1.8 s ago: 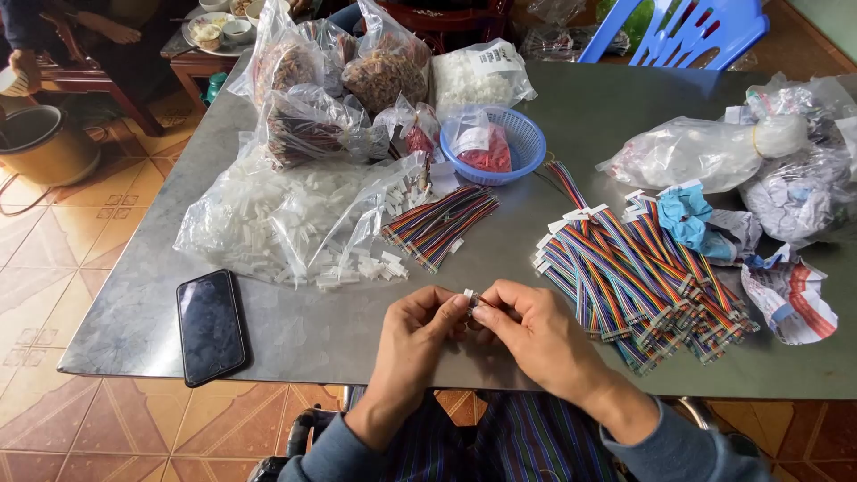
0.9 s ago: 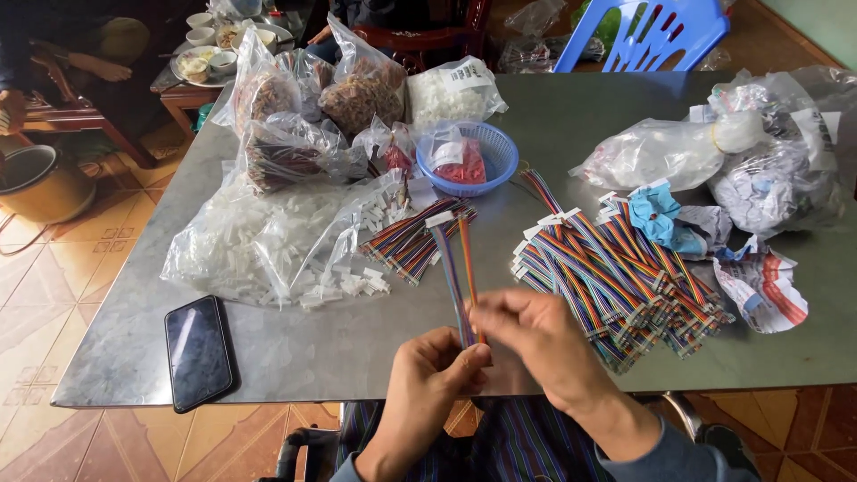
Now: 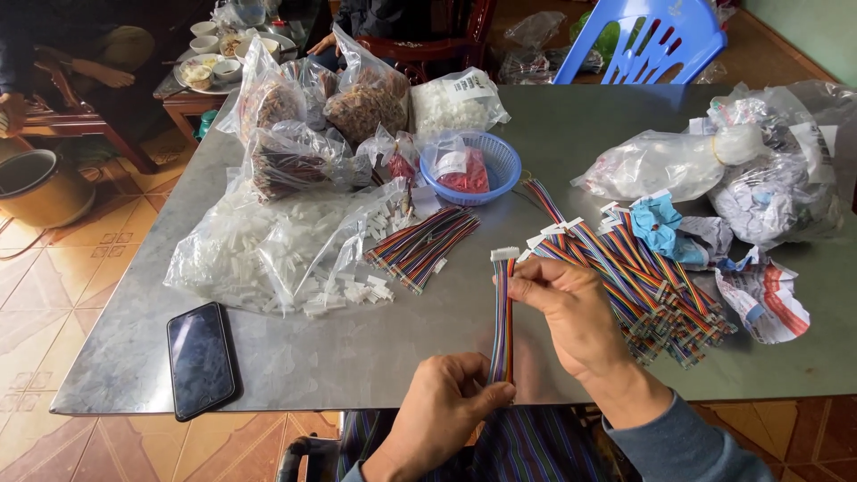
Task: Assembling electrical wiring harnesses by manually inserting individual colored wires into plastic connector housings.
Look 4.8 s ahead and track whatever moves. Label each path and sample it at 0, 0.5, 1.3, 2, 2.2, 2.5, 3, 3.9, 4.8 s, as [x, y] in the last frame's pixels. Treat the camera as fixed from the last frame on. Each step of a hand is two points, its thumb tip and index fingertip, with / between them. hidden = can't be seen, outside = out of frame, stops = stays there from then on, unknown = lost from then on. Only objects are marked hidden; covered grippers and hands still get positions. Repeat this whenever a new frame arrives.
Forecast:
rainbow ribbon cable with white connector: [503, 321] [504, 383] [507, 372] [514, 368] [517, 380] [515, 378] [517, 378] [520, 369] [510, 372]
left hand: [511, 387]/[494, 405] [473, 331]/[462, 307] [458, 325]/[451, 306] [453, 326]/[459, 314] [446, 320]/[452, 310] [443, 319]/[451, 311] [448, 322]/[456, 314] [455, 329]/[458, 317] [454, 329]/[458, 322]
right hand: [505, 284]/[508, 284] [469, 338]/[487, 349] [468, 328]/[465, 333] [477, 322]/[474, 330] [471, 326]/[471, 337] [468, 325]/[466, 338] [469, 326]/[470, 338] [471, 327]/[477, 340] [463, 328]/[471, 344]

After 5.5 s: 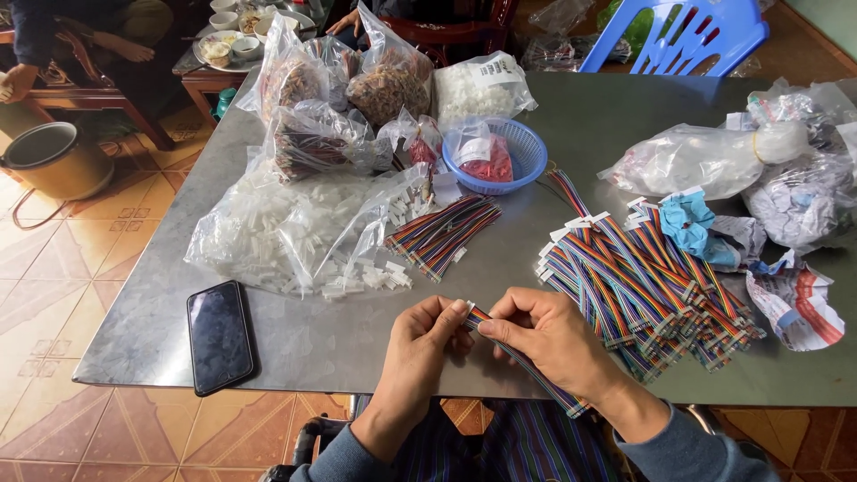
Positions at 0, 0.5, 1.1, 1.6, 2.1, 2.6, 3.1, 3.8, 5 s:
rainbow ribbon cable: hidden hidden [449, 222] [481, 273] [503, 276] [479, 269] [506, 283] [526, 301] [507, 375]
left hand: [464, 302]/[466, 332] [453, 294]/[448, 330] [417, 260]/[430, 263] [480, 330]/[464, 305] [479, 334]/[476, 340] [475, 322]/[471, 341] [482, 334]/[483, 348] [501, 359]/[497, 370] [467, 311]/[474, 320]
right hand: [479, 327]/[489, 338] [505, 362]/[513, 371] [617, 327]/[609, 326] [538, 345]/[529, 348] [482, 289]/[499, 314] [474, 320]/[476, 329] [474, 328]/[470, 326] [511, 278]/[524, 282] [468, 329]/[490, 343]

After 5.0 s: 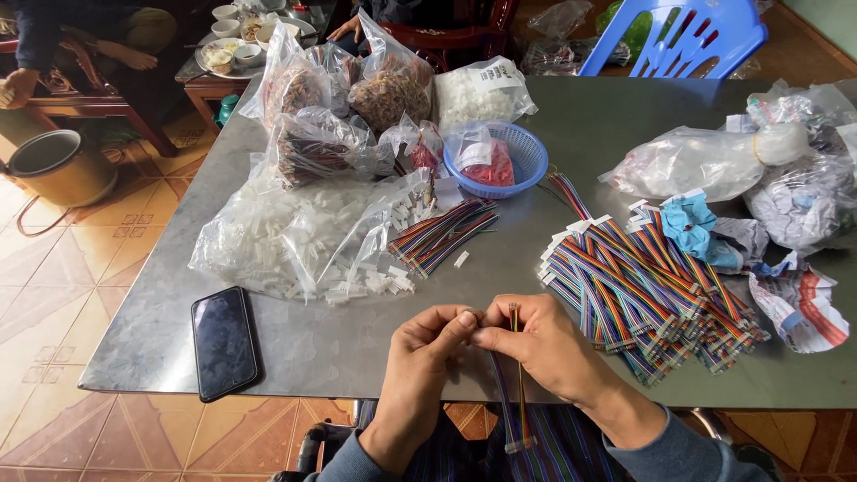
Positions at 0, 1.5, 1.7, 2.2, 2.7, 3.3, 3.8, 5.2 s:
rainbow ribbon cable: [512, 379] [532, 356] [540, 355] [544, 355] [534, 355] [519, 342] [521, 343] [529, 356]
left hand: [470, 316]/[478, 325] [404, 294]/[408, 262] [405, 285]/[406, 277] [452, 309]/[458, 309] [471, 311]/[473, 312] [475, 310]/[471, 324] [475, 311]/[471, 327] [482, 312]/[478, 320]
right hand: [471, 334]/[494, 348] [489, 320]/[493, 328] [497, 320]/[501, 332] [500, 318]/[510, 336] [490, 318]/[500, 337] [486, 323]/[498, 339] [488, 327]/[498, 342] [490, 319]/[496, 335]

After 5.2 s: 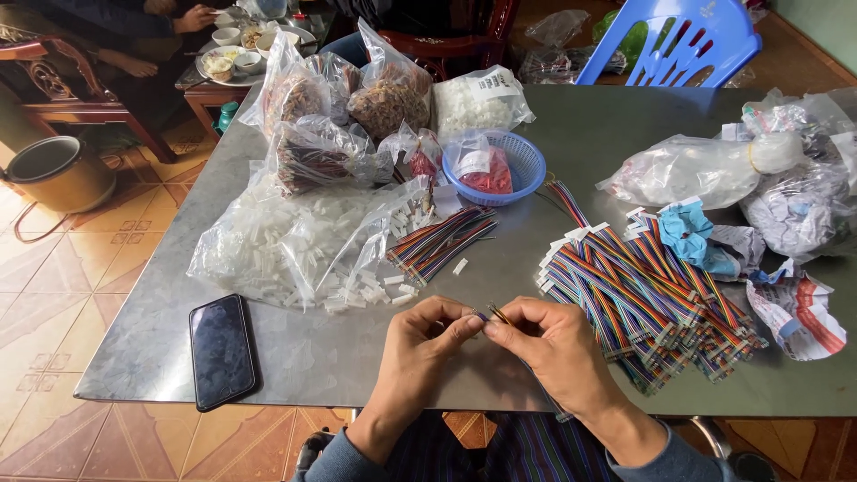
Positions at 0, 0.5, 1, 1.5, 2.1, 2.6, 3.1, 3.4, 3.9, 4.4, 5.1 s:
rainbow ribbon cable: [528, 364] [534, 363] [556, 358] [521, 345] [532, 315] [521, 318] [537, 350] [545, 378] [526, 422] [537, 425] [545, 407]
small white connector housing: hidden hidden hidden [465, 308] [481, 328] stops
left hand: [480, 320]/[476, 328] [486, 326]/[478, 340] [474, 331]/[472, 331] [465, 308]/[465, 293] [493, 331]/[493, 324] [508, 371]/[511, 381] [519, 408]/[518, 420] [525, 435]/[519, 451] [504, 354]/[497, 366] [506, 354]/[495, 371] [501, 349]/[485, 371]
right hand: [488, 326]/[494, 343] [492, 337]/[507, 357] [516, 322]/[524, 341] [490, 316]/[479, 318] [529, 261]/[525, 261] [503, 360]/[498, 360] [514, 350]/[508, 348] [530, 334]/[534, 329] [492, 388]/[506, 401] [499, 375]/[521, 398] [499, 362]/[518, 386]

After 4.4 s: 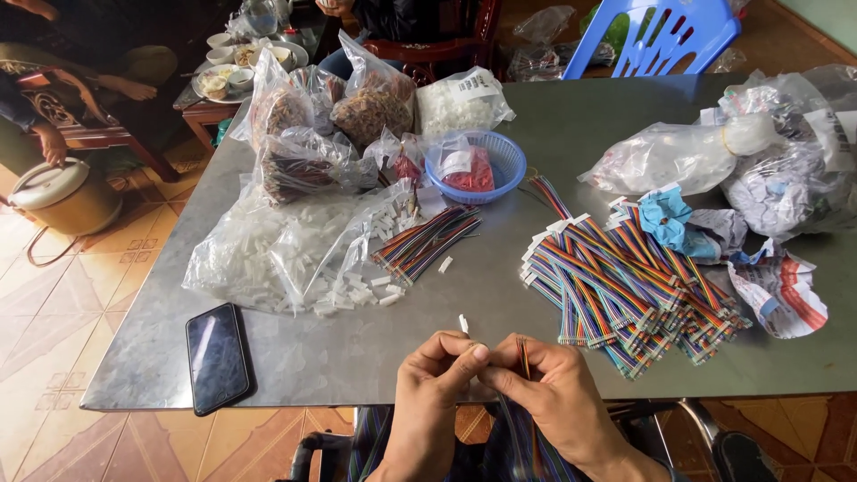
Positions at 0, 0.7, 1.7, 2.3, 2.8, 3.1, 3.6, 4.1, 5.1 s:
rainbow ribbon cable: [517, 415] [525, 397] [513, 334] [499, 330] [501, 331] [508, 332] [508, 330] [530, 342] [516, 333]
small white connector housing: [463, 323] [463, 323] [458, 309] stops
left hand: [485, 347]/[475, 364] [481, 342]/[466, 365] [458, 313]/[458, 311] [455, 308]/[465, 292] [457, 311]/[468, 295] stops
right hand: [480, 368]/[502, 389] [480, 355]/[499, 378] [493, 324]/[495, 336] [476, 319]/[479, 333] [478, 320]/[483, 333] [485, 319]/[499, 337] [473, 314]/[482, 331] [479, 315]/[481, 324] [473, 324]/[476, 325]

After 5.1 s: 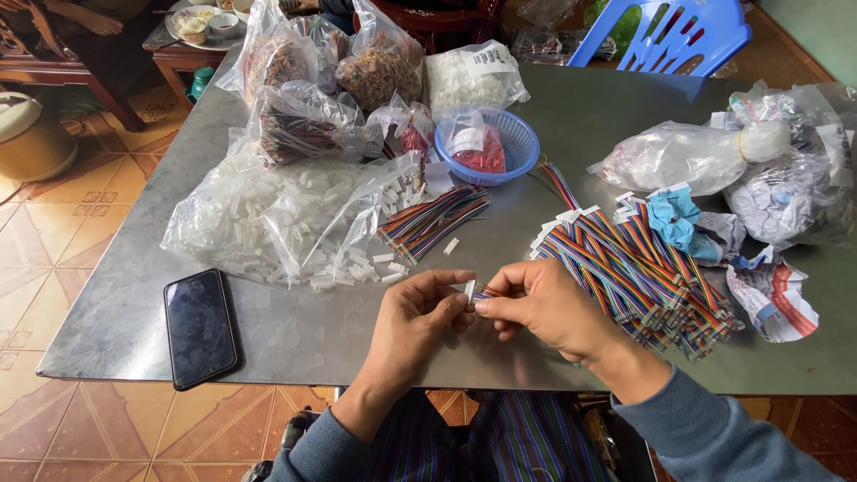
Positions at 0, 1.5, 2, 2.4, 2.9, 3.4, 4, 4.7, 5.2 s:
rainbow ribbon cable: [522, 321] [522, 326] [525, 331] [523, 340] [526, 317] [481, 291] [509, 312] [514, 362] [499, 381]
small white connector housing: [470, 291] [467, 291] [477, 291] [481, 291] [523, 243] [464, 217] [510, 235] [467, 299] [445, 318]
left hand: [463, 300]/[470, 279] [462, 302]/[469, 280] [471, 290]/[473, 314] [476, 293]/[480, 312] [519, 351]/[517, 347] [492, 349]/[485, 369] [516, 381]/[505, 390] [487, 324]/[456, 283] [470, 318]/[459, 327]
right hand: [478, 309]/[482, 310] [478, 305]/[476, 310] [484, 307]/[481, 316] [483, 308]/[481, 315] [523, 264]/[516, 269] [482, 346]/[483, 343] [512, 300]/[514, 294] [492, 295]/[498, 304] [467, 334]/[483, 349]

